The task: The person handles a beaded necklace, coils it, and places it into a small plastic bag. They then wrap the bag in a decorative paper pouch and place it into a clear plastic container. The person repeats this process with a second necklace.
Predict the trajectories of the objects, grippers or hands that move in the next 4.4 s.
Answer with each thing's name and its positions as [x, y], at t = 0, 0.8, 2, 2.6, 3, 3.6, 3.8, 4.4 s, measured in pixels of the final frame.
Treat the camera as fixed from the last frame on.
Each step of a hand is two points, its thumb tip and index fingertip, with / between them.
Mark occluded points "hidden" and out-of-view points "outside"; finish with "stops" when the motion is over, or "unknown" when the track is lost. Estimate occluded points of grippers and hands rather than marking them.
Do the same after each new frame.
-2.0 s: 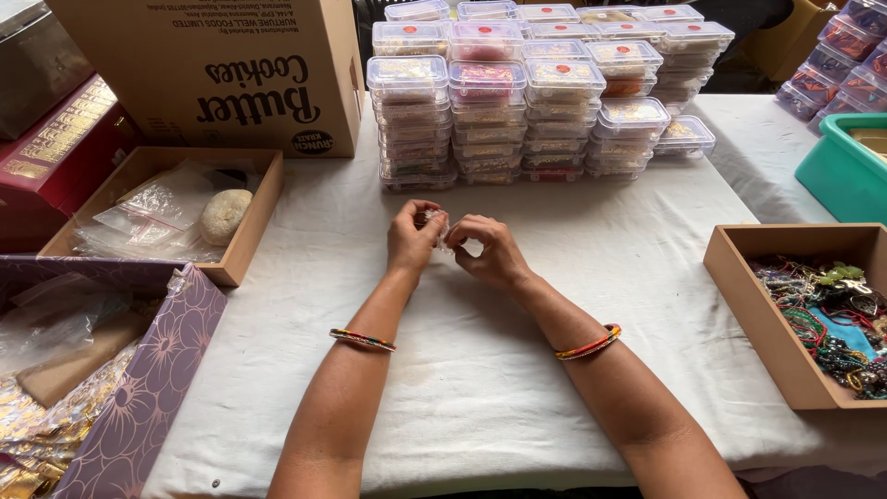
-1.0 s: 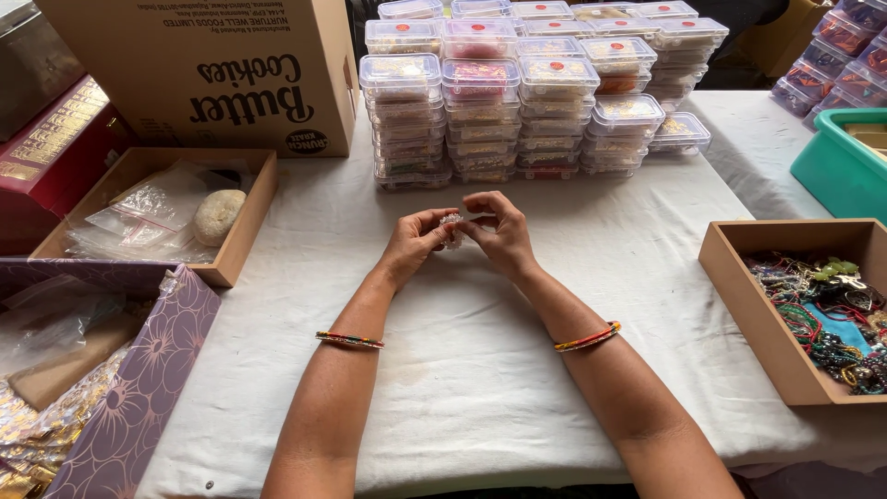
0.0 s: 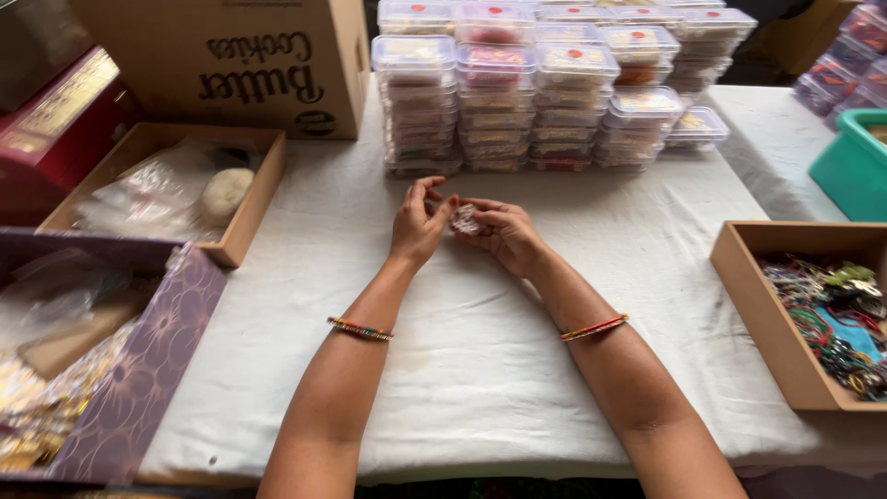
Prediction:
small clear plastic bag: hidden hidden hidden [333, 171] [432, 219] [411, 205] [408, 214] [421, 212]
left hand: [459, 199]/[447, 184] [187, 211]/[182, 180] [199, 205]/[191, 188] [358, 187]/[373, 184] [430, 220]/[426, 205] [433, 224]/[447, 204] [442, 233]/[453, 207] [442, 224]/[454, 211]
right hand: [475, 210]/[460, 203] [475, 215]/[461, 207] [472, 218]/[458, 209] [467, 217]/[455, 208] [469, 213]/[455, 203] [476, 206]/[475, 198] [472, 215]/[473, 202] [462, 227]/[470, 210]

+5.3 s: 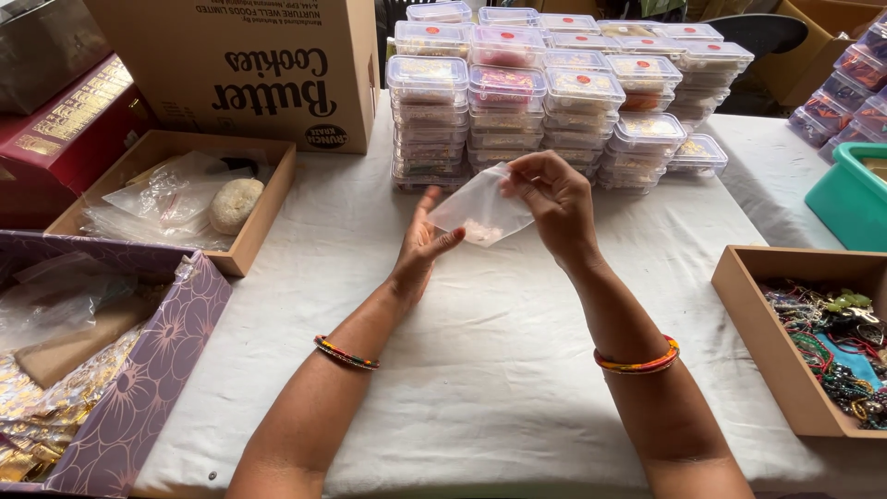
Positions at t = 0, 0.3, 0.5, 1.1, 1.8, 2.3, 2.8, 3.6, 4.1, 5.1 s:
white beaded necklace: [478, 231] [450, 231] [439, 234] [434, 248] [444, 250] [445, 248] [463, 253] [454, 250] [446, 237] [459, 246]
small clear plastic bag: [481, 208] [468, 212] [461, 217] [466, 233] [449, 226] [438, 223] [462, 237] [454, 244] [450, 232] [459, 241]
left hand: [459, 228]/[427, 194] [443, 214]/[442, 220] [433, 210]/[436, 213] [435, 223]/[439, 219] [431, 222]/[444, 212] [444, 231]/[445, 215] [451, 238]/[456, 225] [438, 235]/[442, 228] [428, 222]/[437, 229] [453, 233]/[452, 223]
right hand: [510, 179]/[508, 173] [495, 197]/[497, 183] [489, 202]/[490, 195] [494, 221]/[493, 202] [459, 230]/[473, 226] [460, 246]/[458, 220] [474, 229]/[477, 228] [475, 241]/[466, 229] [462, 238]/[464, 232] [466, 233]/[465, 211]

